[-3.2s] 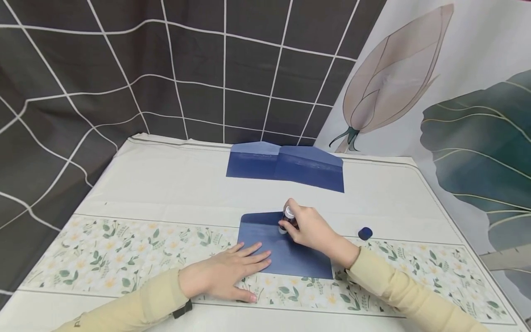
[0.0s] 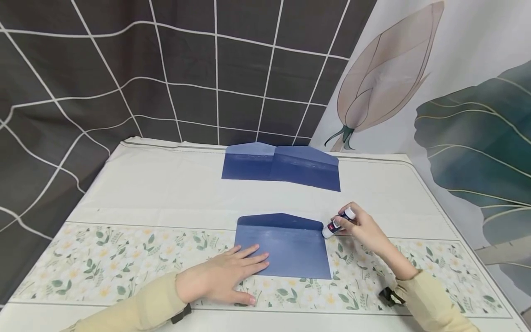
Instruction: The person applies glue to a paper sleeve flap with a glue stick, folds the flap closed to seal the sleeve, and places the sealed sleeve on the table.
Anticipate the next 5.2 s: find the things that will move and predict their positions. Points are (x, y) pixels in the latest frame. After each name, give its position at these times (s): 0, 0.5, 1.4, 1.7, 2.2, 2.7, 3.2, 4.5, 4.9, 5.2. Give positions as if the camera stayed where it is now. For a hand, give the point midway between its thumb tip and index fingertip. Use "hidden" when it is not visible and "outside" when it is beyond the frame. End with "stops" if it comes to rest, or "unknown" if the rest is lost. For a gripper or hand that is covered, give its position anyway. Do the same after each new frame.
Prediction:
blue and white glue stick: (339, 223) (343, 211) (297, 192) (292, 195) (291, 200) (288, 211) (287, 217) stops
right hand: (341, 216) (349, 204) (301, 198) (297, 200) (295, 203) (293, 216) (289, 222) stops

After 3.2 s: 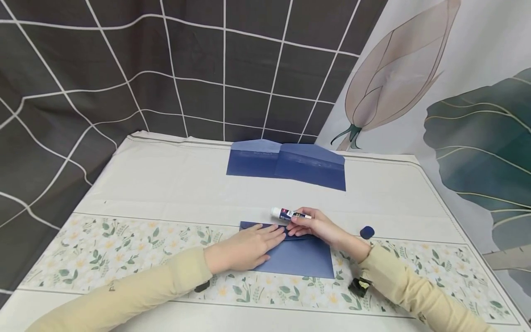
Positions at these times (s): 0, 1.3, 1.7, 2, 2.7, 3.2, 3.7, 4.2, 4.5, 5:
blue and white glue stick: (291, 215) (290, 220) (291, 218) (291, 217) (304, 218) (307, 218) (308, 219) (308, 220) (307, 219) (311, 223)
left hand: (282, 248) (281, 255) (272, 254) (265, 252) unknown
right hand: (294, 220) (292, 226) (293, 224) (293, 224) (307, 224) (310, 225) (311, 224) (312, 225) (310, 224) (315, 228)

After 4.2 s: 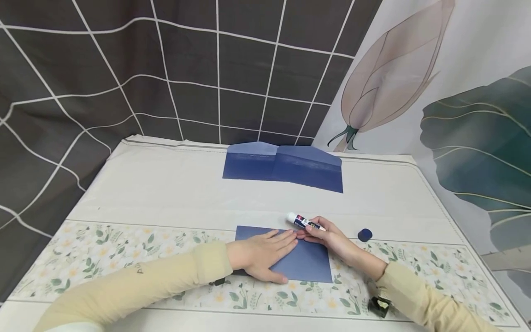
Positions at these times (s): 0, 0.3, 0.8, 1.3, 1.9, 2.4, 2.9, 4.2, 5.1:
blue and white glue stick: (305, 223) (304, 222) (309, 226) (313, 225) (314, 222) (314, 221) (326, 214) (339, 232) (341, 239)
blue paper envelope: (282, 255) (282, 254) (282, 255) (281, 254) (282, 254) (281, 254) (278, 247) (188, 227) (187, 228)
right hand: (309, 228) (308, 227) (312, 231) (316, 230) (317, 229) (319, 226) (331, 218) (346, 238) (348, 246)

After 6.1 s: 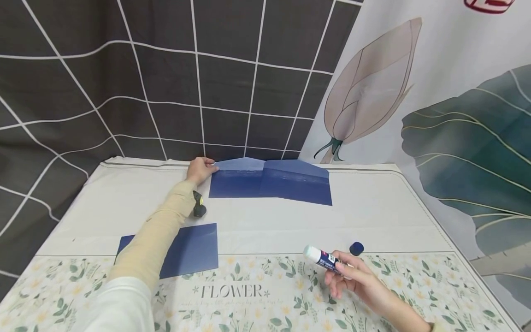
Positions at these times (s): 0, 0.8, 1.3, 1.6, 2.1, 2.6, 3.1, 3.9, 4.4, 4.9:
blue paper envelope: (296, 184) (292, 182) (292, 179) (286, 178) (294, 183) stops
blue paper envelope: (239, 181) (235, 177) (235, 171) (230, 169) (234, 179) (236, 184) (238, 199) stops
left hand: (217, 165) (214, 157) (213, 149) (206, 147) (213, 155) (214, 163) (215, 163) (265, 161) (267, 164) (265, 159)

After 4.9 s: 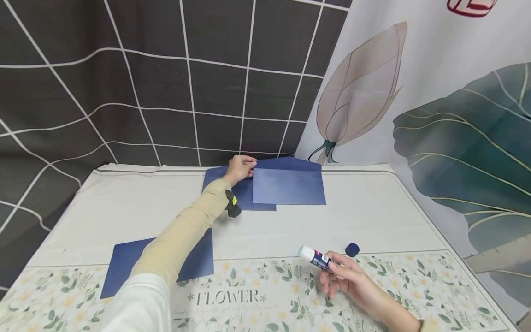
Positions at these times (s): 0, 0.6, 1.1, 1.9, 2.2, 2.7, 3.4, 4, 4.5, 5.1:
blue and white glue stick: (322, 261) (327, 259) (328, 261) (322, 262) (315, 262) (291, 241) (237, 247) (231, 248) (237, 249) (259, 246)
blue paper envelope: (288, 184) (288, 184) (273, 210) (276, 275) (274, 275) (276, 276) (275, 278) (275, 278) (274, 278) hidden
left hand: (259, 163) (254, 160) (235, 182) (235, 241) (231, 244) (255, 290) (265, 320) (265, 323) (265, 326) unknown
right hand: (329, 268) (335, 268) (335, 269) (329, 268) (323, 264) (294, 241) (239, 248) (231, 251) (237, 250) (261, 247)

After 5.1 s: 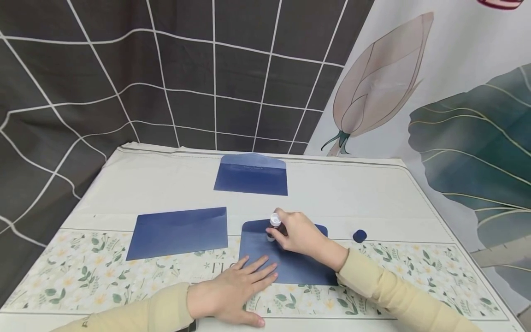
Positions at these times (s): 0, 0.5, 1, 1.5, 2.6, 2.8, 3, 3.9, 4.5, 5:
blue and white glue stick: (273, 227) (290, 229) (311, 230) (328, 231) (346, 227) (337, 222) (313, 221) (246, 233) (259, 236) (275, 237)
right hand: (274, 228) (291, 230) (314, 232) (331, 232) (348, 222) (339, 218) (314, 220) (247, 235) (260, 236) (276, 238)

